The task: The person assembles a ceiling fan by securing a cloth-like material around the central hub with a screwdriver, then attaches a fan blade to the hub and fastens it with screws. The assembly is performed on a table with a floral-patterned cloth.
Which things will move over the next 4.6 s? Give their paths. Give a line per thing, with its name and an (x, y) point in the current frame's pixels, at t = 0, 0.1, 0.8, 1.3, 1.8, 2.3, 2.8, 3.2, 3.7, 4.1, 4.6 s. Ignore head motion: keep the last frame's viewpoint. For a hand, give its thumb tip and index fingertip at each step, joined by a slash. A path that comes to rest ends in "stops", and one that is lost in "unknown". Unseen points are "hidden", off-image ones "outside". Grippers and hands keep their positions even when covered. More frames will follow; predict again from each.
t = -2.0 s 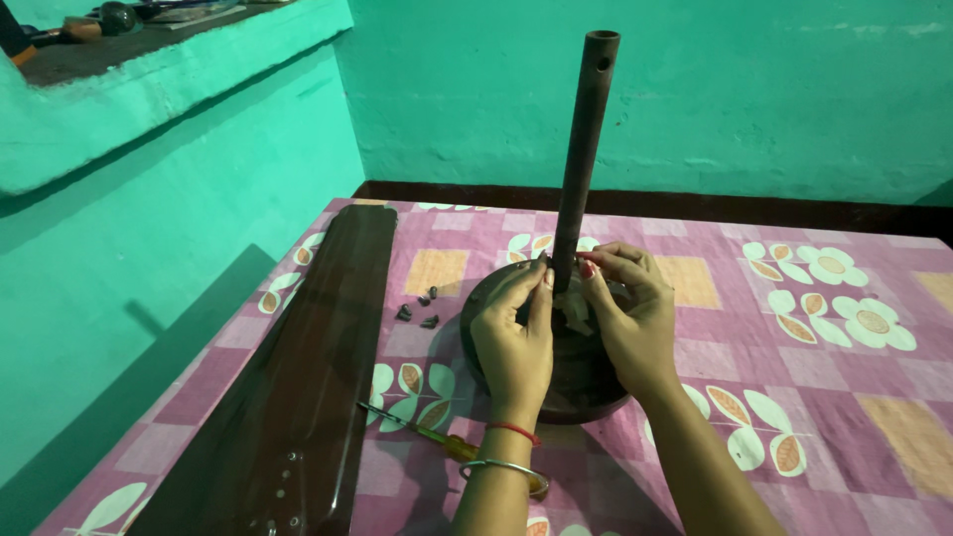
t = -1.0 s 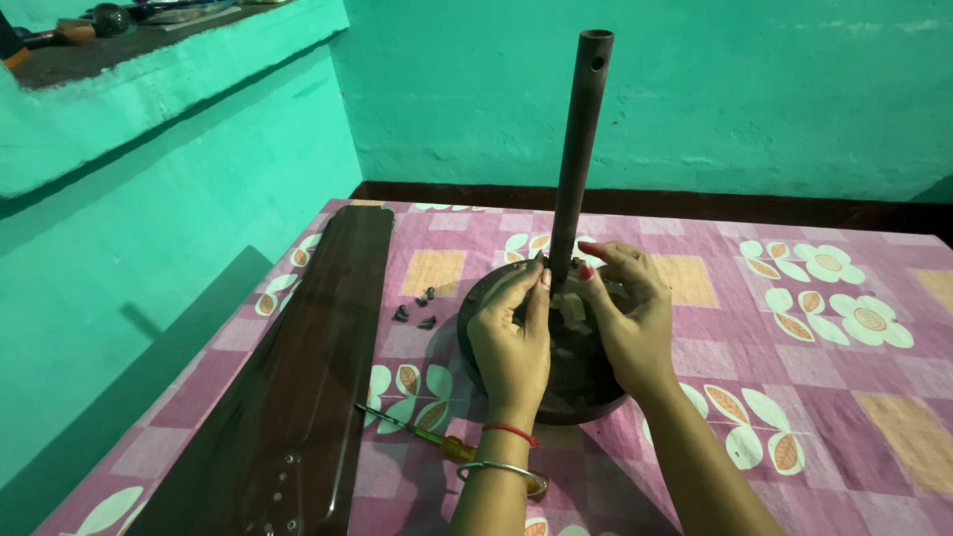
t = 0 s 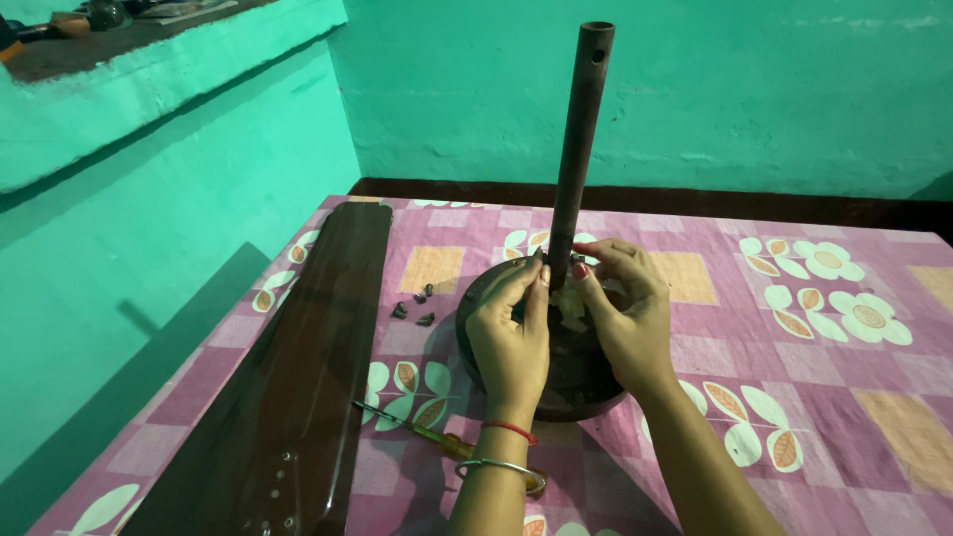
right hand: (580, 272)/(579, 253) (581, 270)/(575, 253) (584, 269)/(583, 248) (584, 271)/(583, 248) (577, 273)/(579, 248) (575, 273)/(576, 253) (577, 272)/(576, 252) (580, 271)/(579, 249) (572, 271)/(570, 257) (571, 264)/(570, 266) (581, 252)/(566, 277)

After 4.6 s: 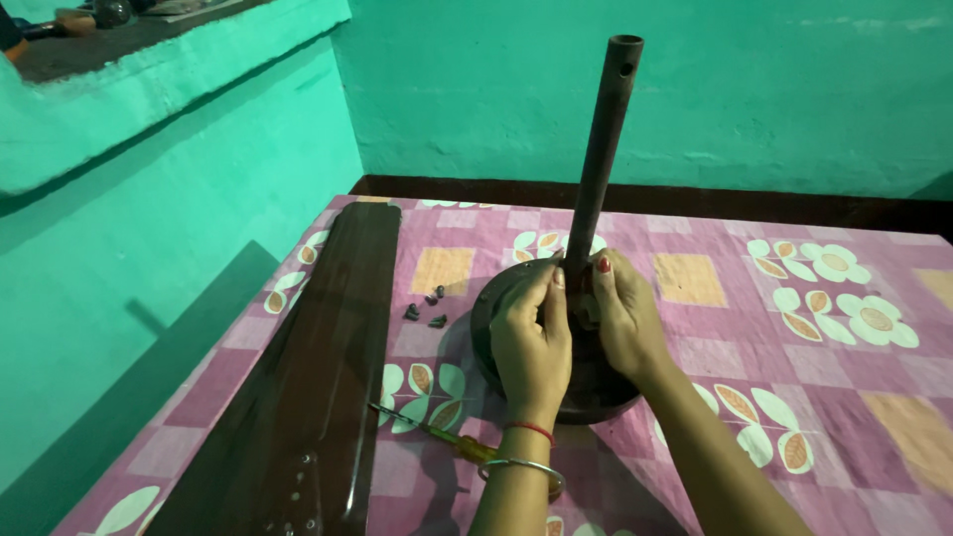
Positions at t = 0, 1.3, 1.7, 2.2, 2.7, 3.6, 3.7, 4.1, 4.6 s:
left hand: (558, 277)/(557, 265) (565, 272)/(573, 252) (541, 269)/(551, 254) (506, 340)/(482, 310) (491, 326)/(480, 298) (486, 348)/(470, 334) (496, 354)/(470, 343) (483, 331)/(471, 320) (482, 320)/(487, 313)
right hand: (600, 258)/(584, 283) (641, 269)/(601, 274) (636, 287)/(610, 287) (659, 318)/(641, 296) (682, 337)/(671, 304) (670, 341)/(650, 324) (670, 340)/(650, 328) (674, 339)/(649, 358) (679, 330)/(646, 356)

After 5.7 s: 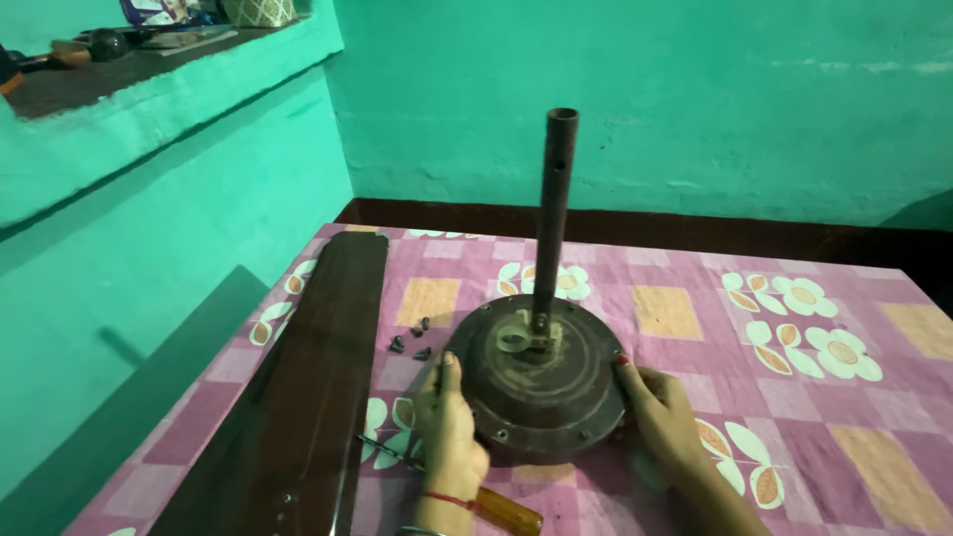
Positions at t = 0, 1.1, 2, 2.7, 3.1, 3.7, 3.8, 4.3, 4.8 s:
dark brown fan blade: (313, 402) (296, 419) (305, 410) (306, 381) (310, 367) (376, 230) (422, 233) (637, 301) (744, 391)
left hand: (447, 354)/(463, 345) (370, 359)/(348, 344) (360, 374)/(291, 340) (352, 370)/(257, 348) (348, 378)/(244, 360) (391, 418)/(214, 294) (442, 439)/(297, 270) (644, 510)/(689, 330) (664, 510)/(740, 394)
right hand: (624, 361)/(605, 390) (543, 396)/(544, 390) (432, 348)/(431, 347) (372, 364)/(384, 313) (426, 403)/(411, 323) (434, 341)/(292, 144) (460, 287)/(208, 164) (673, 476)/(710, 261) outside/(808, 354)

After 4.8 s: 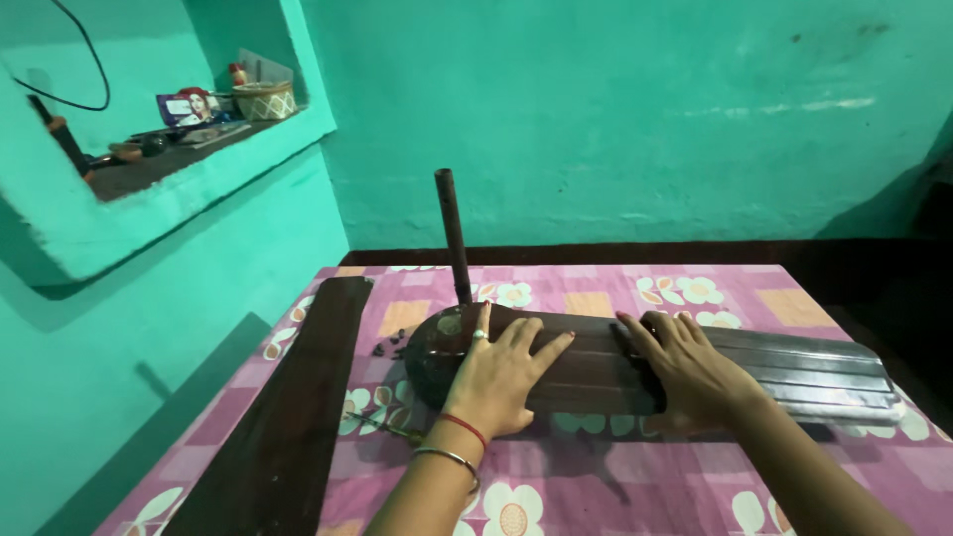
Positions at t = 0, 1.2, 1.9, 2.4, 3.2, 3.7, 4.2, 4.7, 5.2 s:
dark brown fan blade: (655, 369) (739, 373) (734, 373) (706, 380) stops
left hand: (529, 417)/(569, 331) (626, 364)/(625, 340) (601, 382)/(599, 347) (466, 367)/(477, 340) (353, 366)/(354, 356) (352, 367)/(346, 357) (351, 366)/(352, 356) (355, 362)/(356, 354) (360, 368)/(366, 355)
right hand: (652, 433)/(621, 306) (639, 361)/(632, 327) (604, 384)/(605, 336) (500, 387)/(506, 324) (378, 334)/(371, 337) (364, 346)/(365, 343) (373, 354)/(376, 350) (368, 357)/(372, 334) (416, 392)/(394, 366)

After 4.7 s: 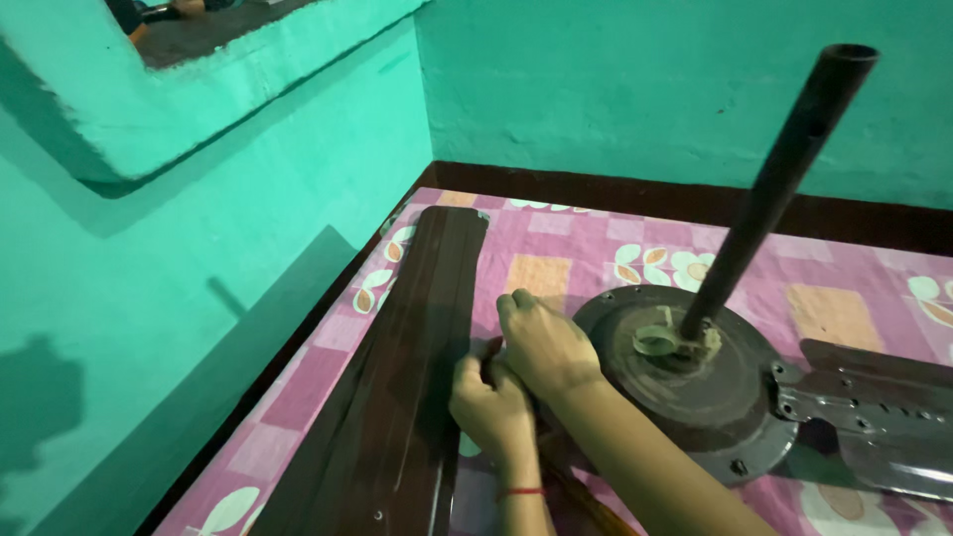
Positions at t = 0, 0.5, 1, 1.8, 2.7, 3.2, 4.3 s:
yellow-handled screwdriver: (573, 491) (573, 491) (576, 505) (837, 293) (804, 264) (805, 268) (878, 244)
small dark screw: hidden hidden hidden (813, 368) (799, 362) hidden (792, 364)
left hand: (494, 359)/(494, 345) (510, 379)/(521, 360) (579, 454)/(593, 454) (944, 351)/(900, 239) (867, 284)/(878, 190) (862, 287)/(878, 191) (950, 250)/outside
right hand: (510, 351)/(516, 317) (623, 460)/(592, 411) (834, 450)/(828, 417) (825, 380)/(816, 357) (818, 370)/(801, 353) (815, 369)/(793, 361) (799, 370)/(796, 363)

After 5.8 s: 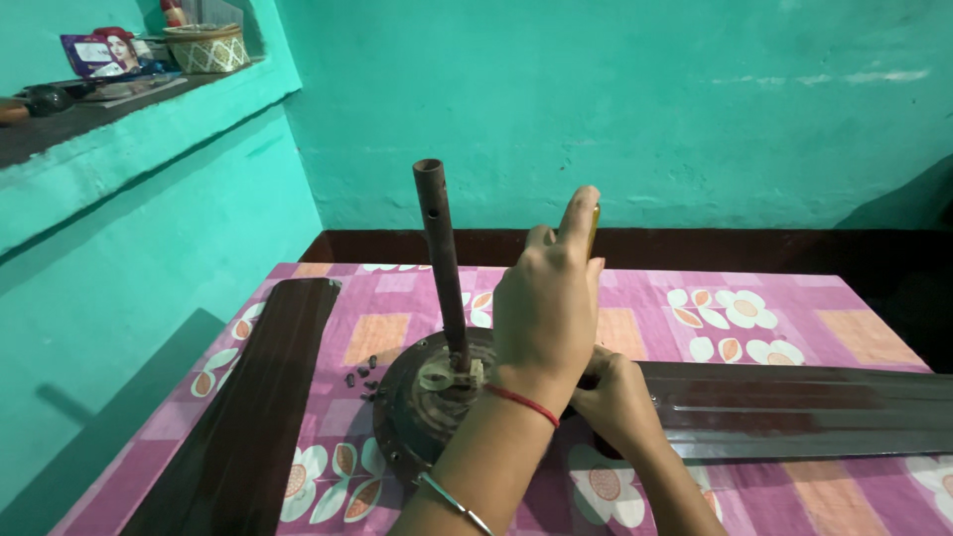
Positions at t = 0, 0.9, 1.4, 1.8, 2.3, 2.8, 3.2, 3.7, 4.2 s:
yellow-handled screwdriver: (593, 238) (579, 243) (571, 246) (552, 242) (560, 238) (554, 246) (547, 245) (565, 239) (544, 250)
left hand: (598, 262)/(588, 188) (595, 244)/(587, 184) (582, 257)/(577, 181) (564, 244)/(552, 178) (581, 237)/(565, 183) (579, 234)/(567, 177) (573, 233)/(558, 173) (580, 248)/(573, 184) (565, 244)/(553, 197)
right hand: (558, 387)/(561, 367) (553, 383)/(561, 367) (547, 382)/(550, 373) stops

